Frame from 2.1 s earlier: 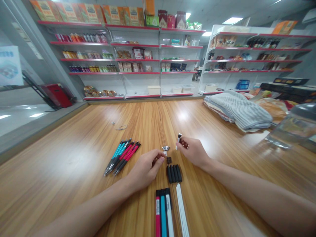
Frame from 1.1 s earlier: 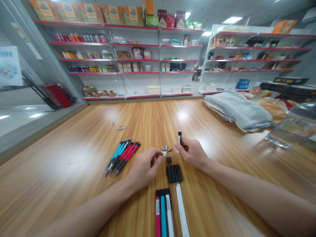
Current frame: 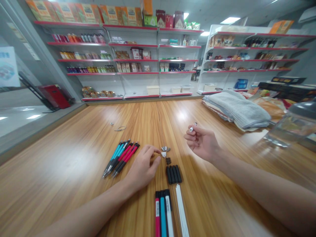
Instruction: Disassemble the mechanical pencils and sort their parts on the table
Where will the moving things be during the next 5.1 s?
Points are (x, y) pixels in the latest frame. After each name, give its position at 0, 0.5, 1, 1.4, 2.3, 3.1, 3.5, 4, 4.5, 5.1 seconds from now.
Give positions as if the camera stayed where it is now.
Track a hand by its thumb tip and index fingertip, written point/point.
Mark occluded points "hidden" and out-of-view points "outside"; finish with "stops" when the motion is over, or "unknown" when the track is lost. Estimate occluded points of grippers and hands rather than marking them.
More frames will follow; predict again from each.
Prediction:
white pencil barrel with black cap: (193, 128) (200, 129) (183, 143) (169, 156) hidden (135, 203) (143, 213) (149, 216) (151, 218) (151, 215)
left hand: (160, 157)/(162, 156) (159, 157)/(162, 156) (159, 156)/(161, 155) (165, 162)/(164, 158) unknown
right hand: (192, 127)/(192, 130) (201, 126)/(197, 132) (183, 144)/(179, 144) (174, 162)/(164, 154) (177, 150)/(173, 145) (177, 151)/(172, 149) (177, 151)/(172, 150) (177, 151)/(172, 150) (177, 151)/(171, 150) (180, 159)/(182, 162)

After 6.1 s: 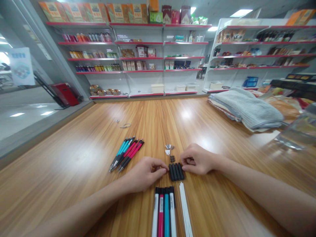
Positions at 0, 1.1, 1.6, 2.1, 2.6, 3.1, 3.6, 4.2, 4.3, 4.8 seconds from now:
pink mechanical pencil: (132, 156) (135, 152) (137, 153) (139, 154) (163, 156) (164, 151) (164, 149) (163, 157) stops
silver pencil tip cone: (119, 171) hidden hidden (131, 173) (150, 164) (168, 155) (186, 147) hidden hidden hidden
left hand: (167, 170)/(170, 174) (140, 149)/(136, 153) (138, 151)/(133, 152) (143, 149)/(137, 155) (163, 159)/(160, 158) (158, 156)/(160, 153) (156, 152)/(155, 158) (162, 160)/(166, 159) (164, 162)/(166, 158) (166, 162)/(165, 162)
right hand: (186, 170)/(188, 168) (185, 168)/(190, 167) (184, 168)/(188, 168) (182, 162)/(186, 163) (177, 161)/(177, 160) (180, 149)/(187, 157) (179, 150)/(180, 150) (176, 158)/(180, 161) (176, 159)/(183, 163) (177, 156)/(183, 163)

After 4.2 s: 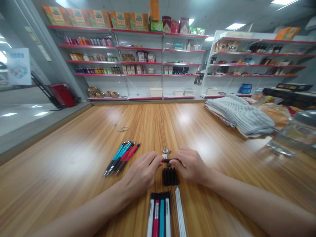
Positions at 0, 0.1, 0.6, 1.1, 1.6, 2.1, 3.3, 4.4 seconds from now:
pink mechanical pencil: (160, 161) (160, 162) (160, 162) (160, 164) (160, 166) (160, 165) (160, 164) (153, 151)
left hand: (159, 165)/(163, 163) (161, 166)/(163, 163) (163, 167)/(162, 166) (165, 168)/(161, 169) (165, 169)/(162, 169) (162, 168)/(161, 170) (160, 167)/(162, 167) (163, 152)/(163, 149)
right hand: (172, 163)/(177, 165) (173, 163)/(179, 167) (174, 160)/(180, 167) (173, 162)/(180, 170) (172, 164)/(179, 171) (172, 164)/(179, 169) (173, 165)/(174, 167) (168, 150)/(167, 151)

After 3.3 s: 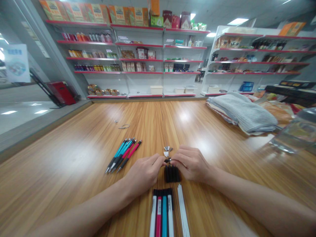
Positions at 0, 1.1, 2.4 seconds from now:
pink mechanical pencil: (162, 162) (155, 149) (151, 147)
left hand: (161, 165)/(164, 165) (164, 149)/(165, 147) (159, 148)/(156, 151)
right hand: (175, 162)/(176, 165) (169, 147)/(169, 148) (175, 150)/(177, 148)

